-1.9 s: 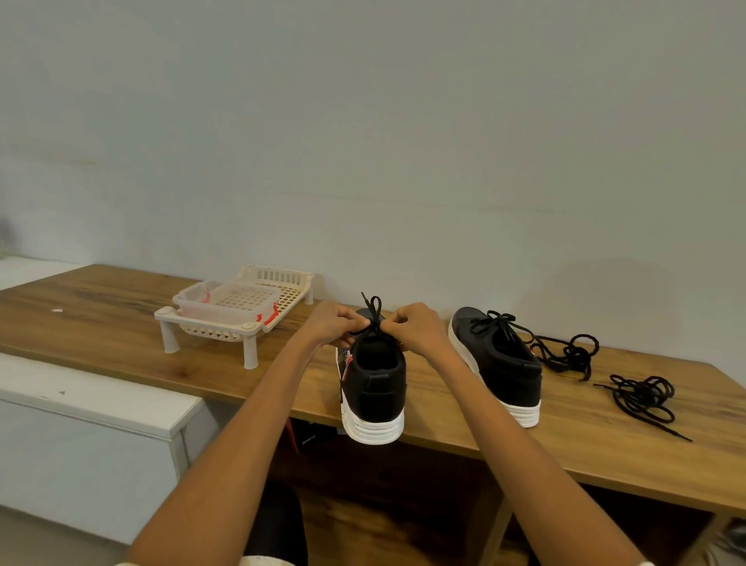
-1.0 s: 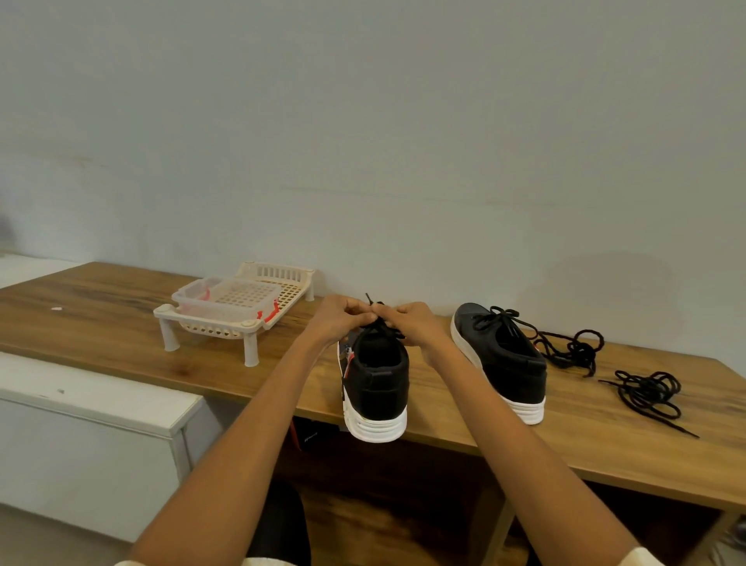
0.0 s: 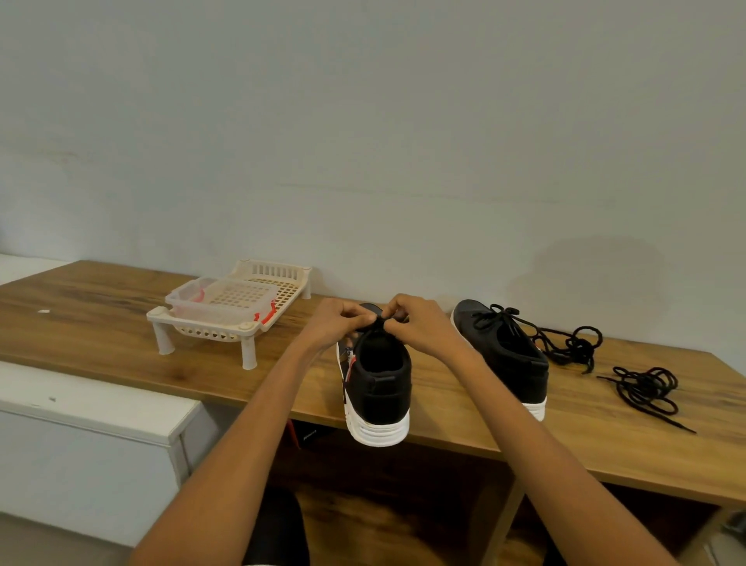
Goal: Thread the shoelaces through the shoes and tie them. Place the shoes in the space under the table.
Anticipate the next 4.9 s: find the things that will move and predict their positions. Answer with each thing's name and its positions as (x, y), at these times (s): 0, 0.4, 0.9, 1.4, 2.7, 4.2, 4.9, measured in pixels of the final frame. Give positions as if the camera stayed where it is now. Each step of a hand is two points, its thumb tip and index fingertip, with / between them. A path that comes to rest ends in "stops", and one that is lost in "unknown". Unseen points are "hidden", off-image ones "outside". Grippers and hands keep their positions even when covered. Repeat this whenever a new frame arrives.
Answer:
black sneaker with white sole: (378, 380) (378, 380) (378, 380) (378, 380) (403, 375) (416, 351) (412, 341)
black sneaker with white sole: (505, 354) (505, 354) (505, 354) (505, 354) (501, 365) (478, 357) (469, 319)
black shoelace: (380, 321) (377, 320) (380, 322) (377, 321) (408, 327) (423, 310) (414, 308)
left hand: (374, 318)/(377, 319) (372, 322)/(376, 318) (373, 320)/(377, 317) (372, 321)/(375, 318) (383, 354)/(384, 349) (447, 367)/(420, 356) (430, 382)/(403, 363)
right hand: (384, 323)/(383, 316) (376, 317)/(382, 316) (384, 326)/(378, 317) (381, 318)/(379, 318) (493, 378)/(519, 368) (458, 384)/(477, 360) (475, 386)/(492, 361)

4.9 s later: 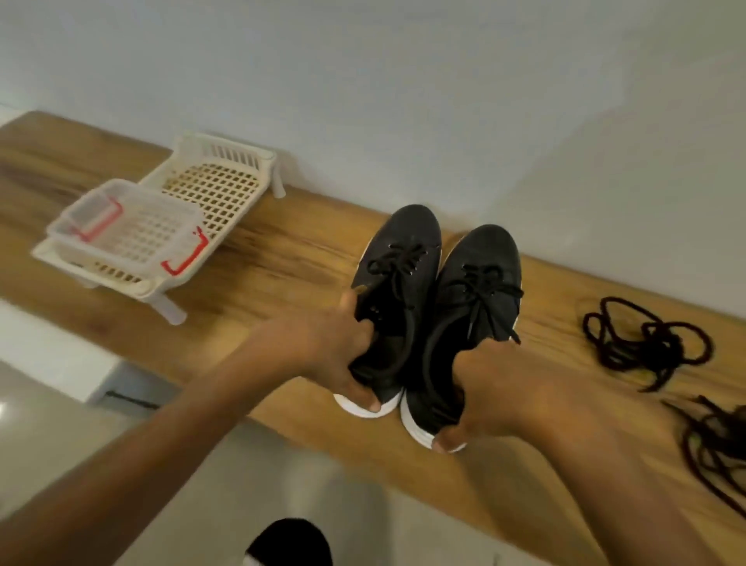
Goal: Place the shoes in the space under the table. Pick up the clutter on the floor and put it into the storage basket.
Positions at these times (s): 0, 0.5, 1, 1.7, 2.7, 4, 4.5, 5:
black sneaker with white sole: (392, 303) (393, 286) (383, 281) (141, 532) (245, 519) (327, 442) (297, 412) (297, 412)
black sneaker with white sole: (466, 321) (476, 287) (468, 301) outside outside (368, 464) (358, 456) (358, 456)
black shoelace: (396, 264) (396, 262) (385, 264) (157, 494) (262, 479) hidden hidden hidden
left hand: (379, 403)/(366, 342) (379, 399)/(363, 333) (392, 409)/(376, 380) outside outside (327, 481)/(318, 444) outside outside
right hand: (429, 451)/(472, 411) (418, 457)/(463, 430) (438, 430)/(456, 422) outside outside (355, 505)/(377, 468) outside outside

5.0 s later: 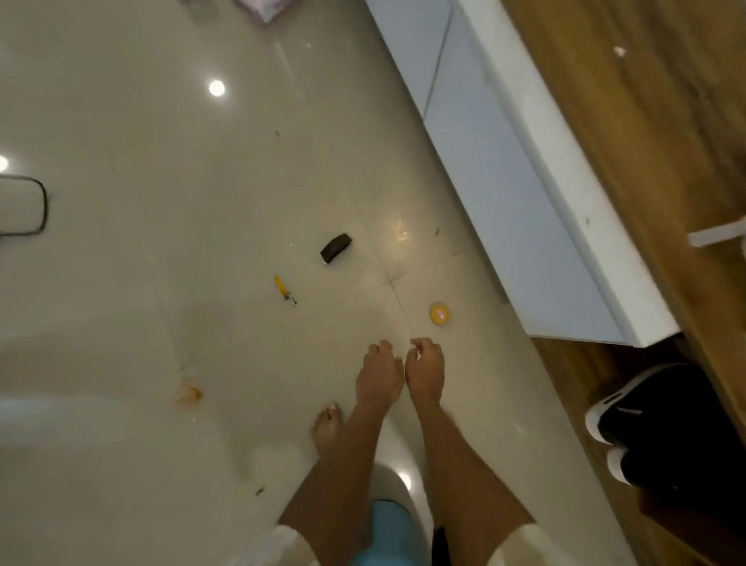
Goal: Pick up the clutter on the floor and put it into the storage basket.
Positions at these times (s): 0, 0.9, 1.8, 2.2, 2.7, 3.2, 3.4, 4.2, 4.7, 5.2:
orange jar lid: (439, 313) (356, 329) (224, 378) (236, 368) (256, 354) (266, 340) (283, 338) (414, 321) (430, 319) (424, 309)
small clear jar: (189, 396) (189, 396) (200, 389) (233, 375) (249, 360) (263, 344) (277, 341) (405, 323) (420, 322) (414, 315)
left hand: (395, 356)/(387, 346) (331, 344)/(326, 341) (206, 389)/(186, 390) (210, 368)/(238, 373) (224, 348)/(250, 352) (241, 328)/(267, 345) (256, 321)/(279, 335) (399, 292)/(414, 328) (416, 297)/(432, 332) (409, 291)/(425, 325)
right hand: (415, 354)/(411, 343) (350, 336)/(353, 321) (219, 390)/(216, 373) (226, 371)/(232, 357) (237, 343)/(264, 358) (260, 335)/(263, 327) (270, 314)/(283, 333) (420, 307)/(419, 308) (425, 319)/(430, 303) (415, 307)/(423, 297)

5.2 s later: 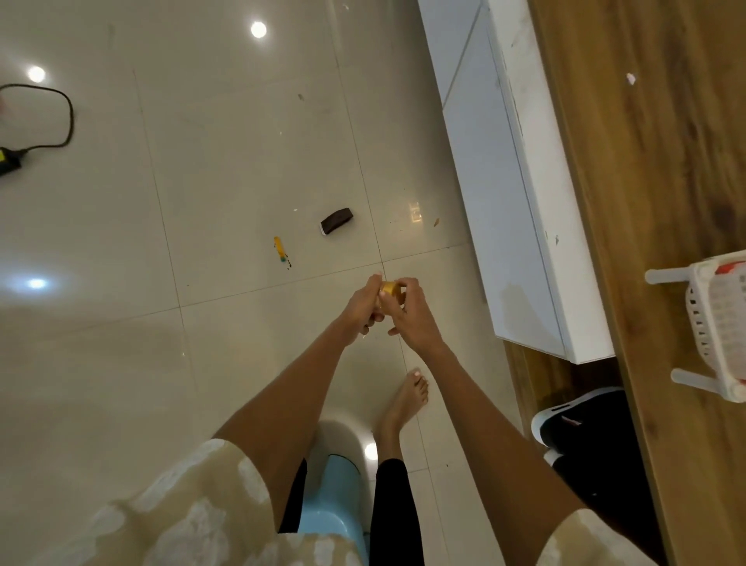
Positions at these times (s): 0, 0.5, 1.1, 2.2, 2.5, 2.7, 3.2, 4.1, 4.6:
orange jar lid: (390, 293) (550, 297) outside hidden hidden hidden hidden outside outside
small clear jar: (381, 296) (538, 292) hidden hidden hidden hidden hidden hidden hidden
black hair trimmer: (336, 221) (336, 221) (336, 221) (336, 221) (336, 221) (331, 223) (338, 231) outside outside
yellow utility knife: (281, 250) (281, 250) (281, 250) (281, 250) (281, 250) (279, 246) (300, 238) outside outside
left hand: (380, 274)/(387, 307) (536, 272)/(538, 266) outside (377, 244)/(375, 242) (289, 253)/(283, 252) (276, 245)/(265, 247) (298, 244)/(295, 240) outside outside
right hand: (381, 289)/(392, 282) (529, 295)/(574, 289) outside (406, 252)/(401, 242) (336, 242)/(333, 228) (322, 225)/(326, 208) (331, 231)/(340, 230) outside outside

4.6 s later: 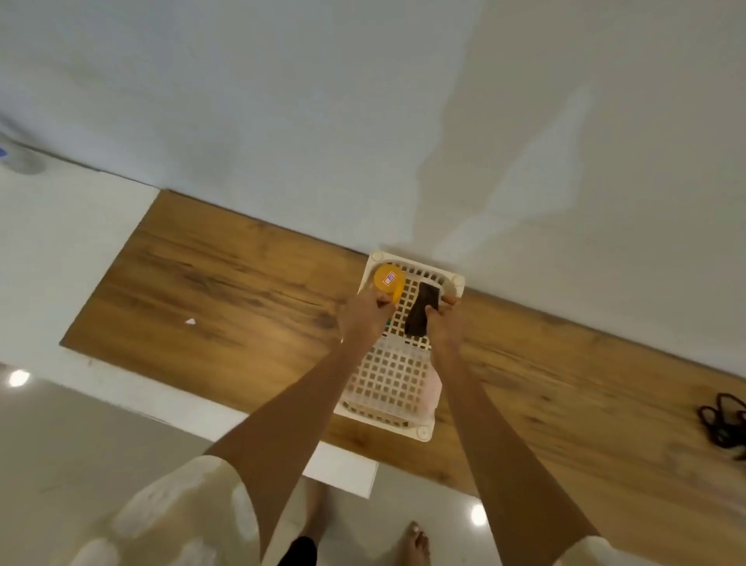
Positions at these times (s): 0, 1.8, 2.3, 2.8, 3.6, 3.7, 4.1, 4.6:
black hair trimmer: (422, 308) (416, 291) (414, 300) (409, 296) stops
yellow utility knife: (395, 296) (402, 320) (414, 310) (426, 299) stops
left hand: (394, 303)/(391, 298) (390, 308)/(385, 304) (411, 316)/(415, 304) (527, 364)/(524, 342) outside outside outside outside
right hand: (429, 308)/(442, 298) (405, 310)/(405, 306) unknown

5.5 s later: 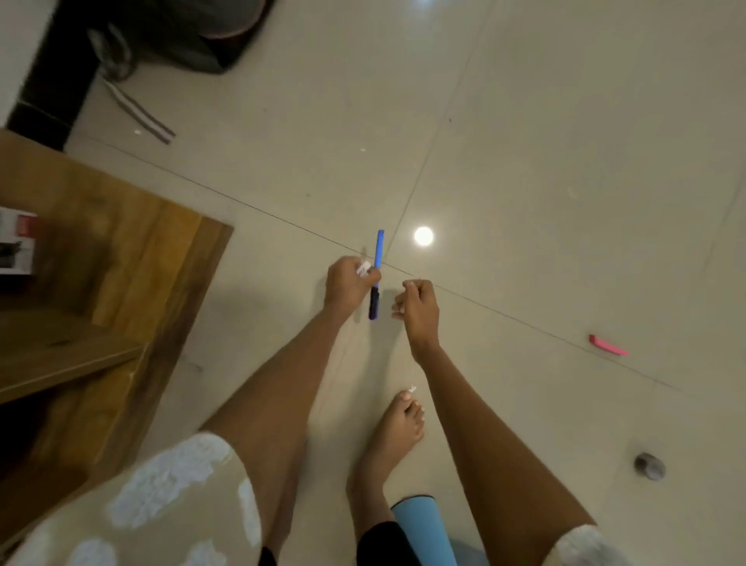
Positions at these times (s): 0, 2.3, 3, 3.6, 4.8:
blue pen with black cap: (377, 274) outside hidden hidden hidden
white eraser: (364, 268) hidden outside hidden hidden
left hand: (374, 273)/(364, 283) outside outside unknown
right hand: (410, 288)/(402, 290) outside outside unknown

